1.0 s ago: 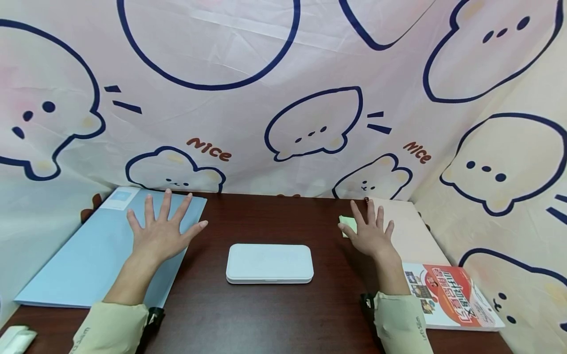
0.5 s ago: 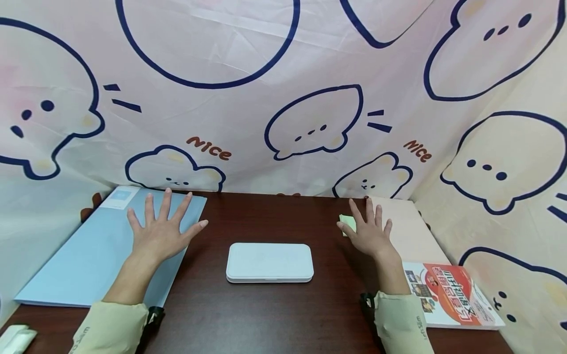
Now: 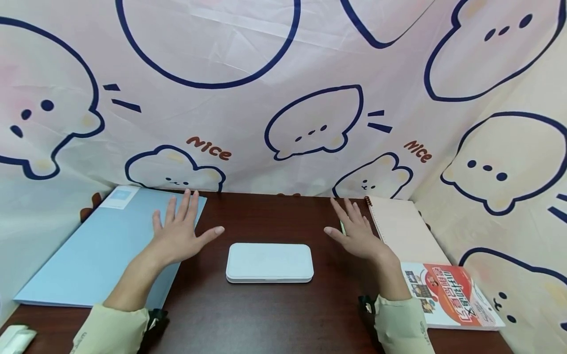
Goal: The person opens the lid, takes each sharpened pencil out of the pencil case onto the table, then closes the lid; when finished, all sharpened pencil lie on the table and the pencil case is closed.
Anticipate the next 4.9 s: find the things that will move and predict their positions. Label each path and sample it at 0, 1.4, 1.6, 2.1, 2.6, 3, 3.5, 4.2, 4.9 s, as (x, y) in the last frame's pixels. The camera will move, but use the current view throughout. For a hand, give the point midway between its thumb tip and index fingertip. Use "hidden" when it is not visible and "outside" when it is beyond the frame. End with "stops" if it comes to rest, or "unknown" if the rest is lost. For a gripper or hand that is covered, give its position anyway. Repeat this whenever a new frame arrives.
white plastic pencil case: (269, 263) (269, 263) (261, 259) (265, 261) (266, 257) (267, 252) (268, 250) (268, 246) (263, 246)
left hand: (205, 211) (231, 257) (231, 257) (230, 257) (229, 249) (227, 248) (227, 249) (228, 250) (226, 257)
right hand: (323, 213) (275, 261) (275, 260) (278, 255) (281, 236) (287, 214) (294, 213) (287, 226) (274, 225)

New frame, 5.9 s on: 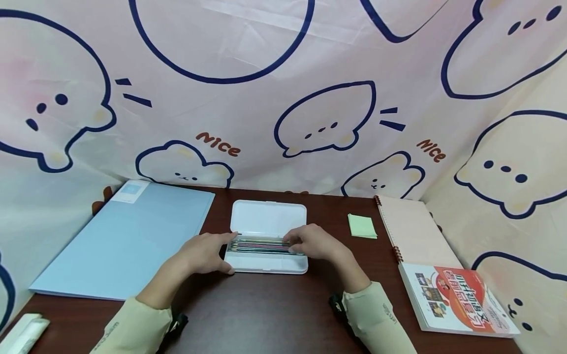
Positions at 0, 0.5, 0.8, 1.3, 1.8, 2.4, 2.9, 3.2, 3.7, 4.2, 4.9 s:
red pencil: (261, 249) (264, 251) (278, 238) (335, 231) (346, 240) (343, 240) (335, 237) stops
teal pencil: hidden hidden hidden hidden hidden hidden hidden hidden (261, 249) (261, 247) (307, 234)
right hand: (280, 246) (282, 248) (298, 239) (348, 234) (359, 242) (355, 242) (346, 235) (316, 232) (274, 250) (273, 251) (317, 236)

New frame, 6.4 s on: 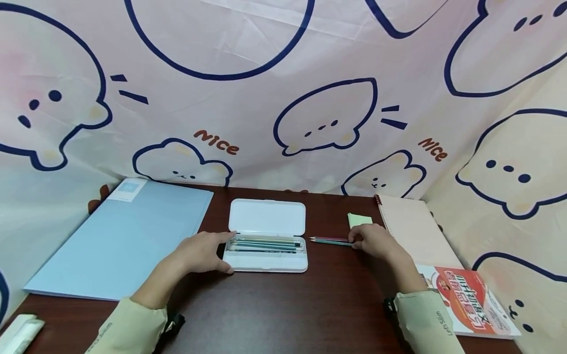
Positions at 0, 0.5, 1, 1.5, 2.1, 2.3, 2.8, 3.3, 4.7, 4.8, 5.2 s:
dark blue pencil: (263, 251) (263, 251) (263, 251) (266, 248) (321, 231) (334, 234) (345, 249) (343, 247) (349, 250) stops
right hand: (347, 243) (328, 234) (283, 250) (288, 248) (337, 239) (351, 241) (363, 248) (361, 246) (286, 249) (282, 251) (280, 254)

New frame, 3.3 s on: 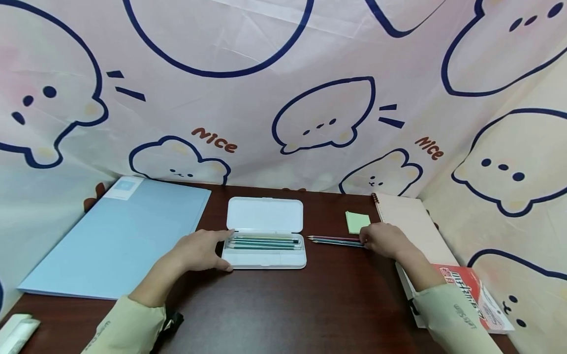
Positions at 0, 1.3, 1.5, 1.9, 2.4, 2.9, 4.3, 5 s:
yellow pencil: hidden (261, 249) (260, 251) (260, 253) (272, 249) (318, 231) (346, 248) (346, 248)
right hand: (359, 244) (284, 247) (280, 249) (278, 252) (288, 247) (332, 235) (333, 236) (275, 252)

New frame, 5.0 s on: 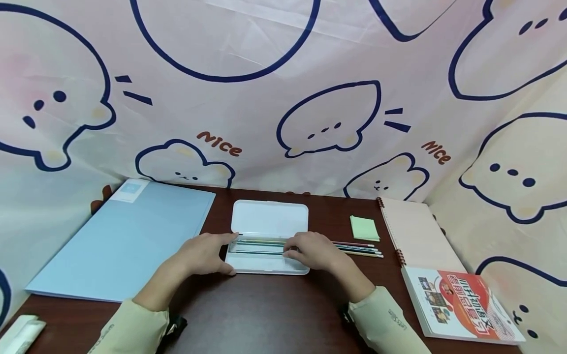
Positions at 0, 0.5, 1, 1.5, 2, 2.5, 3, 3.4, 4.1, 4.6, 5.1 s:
teal pencil: (262, 253) (263, 253) (270, 246) (314, 230) (349, 248) (351, 256) (349, 255) (350, 255) (364, 260) stops
right hand: (279, 256) (281, 256) (290, 248) (334, 239) (373, 248) (373, 256) (370, 260) (368, 253) (292, 246) (278, 253) (281, 253)

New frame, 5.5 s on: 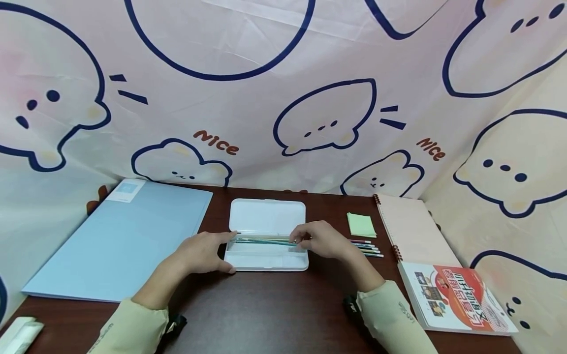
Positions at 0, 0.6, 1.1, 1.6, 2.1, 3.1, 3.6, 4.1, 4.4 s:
teal pencil: (271, 242) (335, 236) (345, 252) (348, 255) (366, 258) stops
right hand: (289, 244) (347, 243) (357, 253) (361, 254) (357, 248) (283, 242) (279, 251) (280, 251) (294, 244)

